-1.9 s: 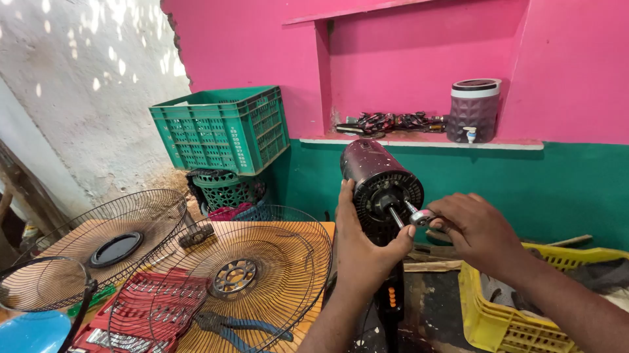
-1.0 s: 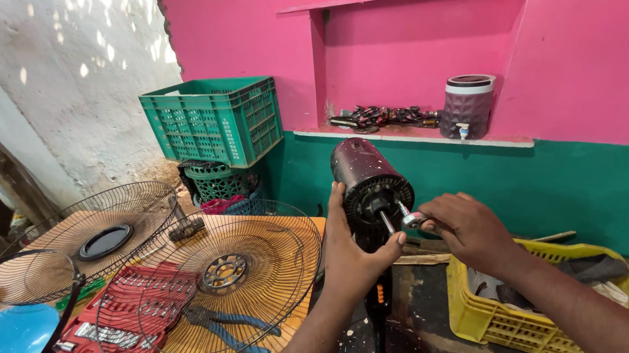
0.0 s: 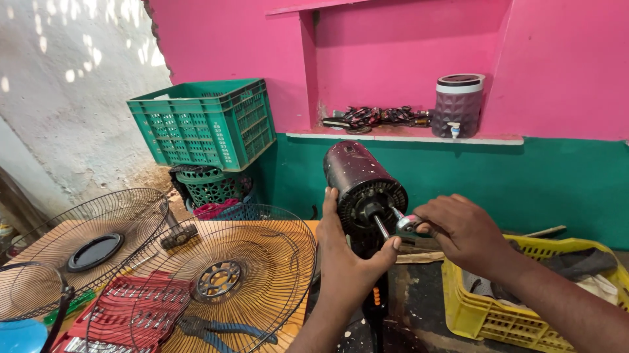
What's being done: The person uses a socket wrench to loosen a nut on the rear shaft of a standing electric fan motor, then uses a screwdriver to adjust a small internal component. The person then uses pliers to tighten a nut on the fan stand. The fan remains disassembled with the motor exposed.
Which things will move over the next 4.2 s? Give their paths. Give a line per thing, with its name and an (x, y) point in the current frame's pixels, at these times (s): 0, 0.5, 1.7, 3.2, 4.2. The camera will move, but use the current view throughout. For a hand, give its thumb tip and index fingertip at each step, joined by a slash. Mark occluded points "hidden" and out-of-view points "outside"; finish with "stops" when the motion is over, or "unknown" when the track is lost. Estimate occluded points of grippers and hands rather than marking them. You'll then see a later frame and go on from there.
chrome ratchet socket wrench: (408, 224) (404, 225) (401, 222) (389, 210) (387, 211)
right hand: (424, 227)/(419, 217) (421, 232)/(415, 219) (402, 227)/(399, 223) (412, 212)/(396, 198) (405, 211)/(402, 202)

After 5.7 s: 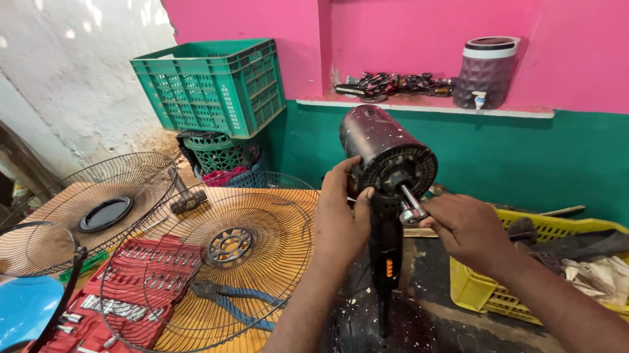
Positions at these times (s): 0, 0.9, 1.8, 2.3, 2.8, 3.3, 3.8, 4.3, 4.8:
left hand: (371, 191)/(356, 158) (369, 193)/(357, 159) (370, 192)/(358, 158) (366, 190)/(351, 176) stops
right hand: (431, 222)/(424, 210) (428, 220)/(423, 206) (443, 212)/(422, 197) (435, 212)/(427, 203) (435, 212)/(428, 209) (419, 215)/(417, 220) (410, 221)/(403, 228) (412, 218)/(397, 236) (407, 226)/(410, 217)

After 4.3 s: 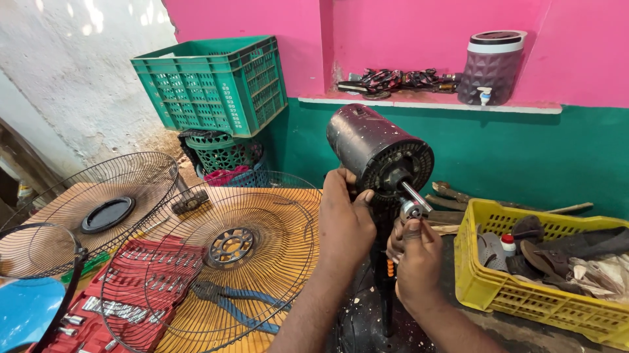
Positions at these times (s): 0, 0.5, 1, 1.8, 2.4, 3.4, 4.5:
chrome ratchet socket wrench: (412, 213) (407, 216) (415, 214) (405, 230) (399, 205) (379, 210) (387, 208)
right hand: (415, 217)/(399, 235) (410, 225)/(412, 216) (445, 214)/(439, 203) (414, 238)/(411, 223) (402, 213)/(379, 223) (379, 218)/(381, 213) (388, 215)/(386, 216)

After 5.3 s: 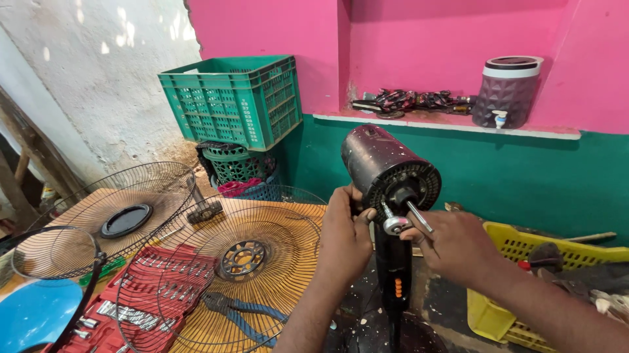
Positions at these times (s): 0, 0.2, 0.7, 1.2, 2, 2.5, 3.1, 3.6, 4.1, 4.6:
chrome ratchet socket wrench: (397, 226) (400, 225) (409, 220) (399, 229) (406, 226) (402, 222) (390, 220) (388, 221) (379, 214) (379, 215)
left hand: (369, 209)/(363, 196) (372, 213)/(364, 198) (378, 217)/(369, 203) (376, 214)/(368, 199) (371, 218)/(367, 205) (370, 217)/(366, 202) (386, 256)/(388, 245) (383, 249)/(376, 248) (384, 229)/(383, 235) (381, 226)/(376, 226)
right hand: (407, 234)/(408, 219) (414, 233)/(412, 229) (408, 229)/(391, 248) (406, 242)/(411, 226) (407, 234)/(382, 247) (402, 231)/(385, 251) (390, 227)/(376, 233) (389, 228)/(397, 138) (378, 222)/(382, 152) (380, 229)/(378, 151)

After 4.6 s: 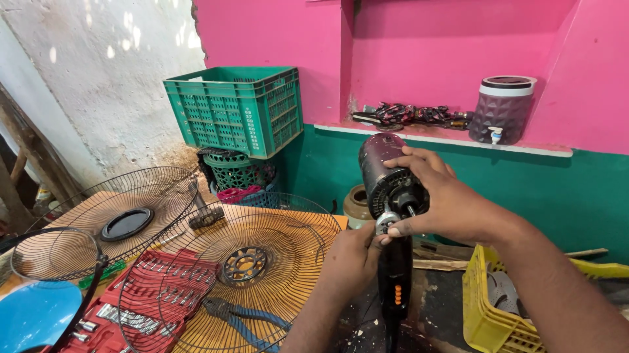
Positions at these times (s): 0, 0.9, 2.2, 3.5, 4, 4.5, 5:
standing fan with maroon motor housing: (392, 182) (396, 182) (408, 182) stops
left hand: (389, 236)/(383, 235) (380, 238)/(362, 238) (391, 232)/(378, 236) (380, 239)/(370, 233) (357, 231)/(352, 227) (352, 208)/(347, 209) (360, 209)/(343, 213)
right hand: (388, 238)/(387, 163) (398, 239)/(387, 167) (400, 241)/(399, 164) (400, 242)/(399, 164) (402, 240)/(397, 165) (398, 239)/(402, 161) (397, 245)/(397, 167)

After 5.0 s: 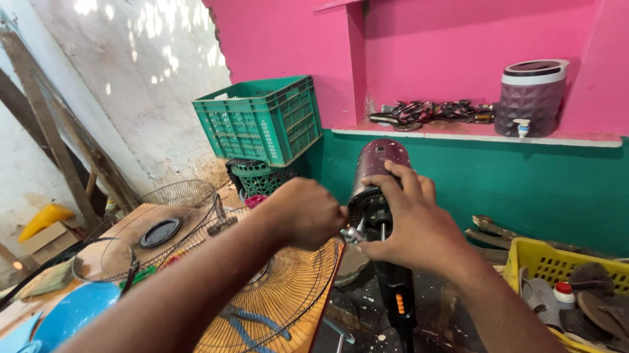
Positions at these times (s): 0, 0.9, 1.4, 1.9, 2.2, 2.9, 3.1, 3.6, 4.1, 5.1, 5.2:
chrome ratchet socket wrench: (351, 234) (361, 239) (361, 237) (358, 236) (358, 236) (355, 234) (354, 234) (350, 232) (352, 230) (360, 293) (372, 301)
standing fan with maroon motor housing: (380, 192) (370, 194) (374, 192) (375, 192) (375, 192) (376, 192) (376, 192) (375, 191) (380, 191) (364, 201) (364, 202)
left hand: (333, 221)/(317, 225) (367, 244)/(382, 263) (372, 251)/(379, 260) (367, 243)/(373, 259) (359, 246)/(363, 260) (358, 245)/(352, 251) (355, 243)/(346, 247) (347, 239)/(327, 237) (338, 235)/(319, 228) (363, 310)/(340, 309) (376, 315)/(364, 317)
right hand: (361, 256)/(365, 179) (353, 261)/(366, 177) (356, 263)/(371, 175) (360, 258)/(367, 178) (358, 256)/(367, 177) (354, 256)/(368, 174) (350, 255)/(368, 174) (358, 256)/(363, 176) (364, 258)/(368, 176) (358, 240)/(361, 173) (357, 229)/(362, 166)

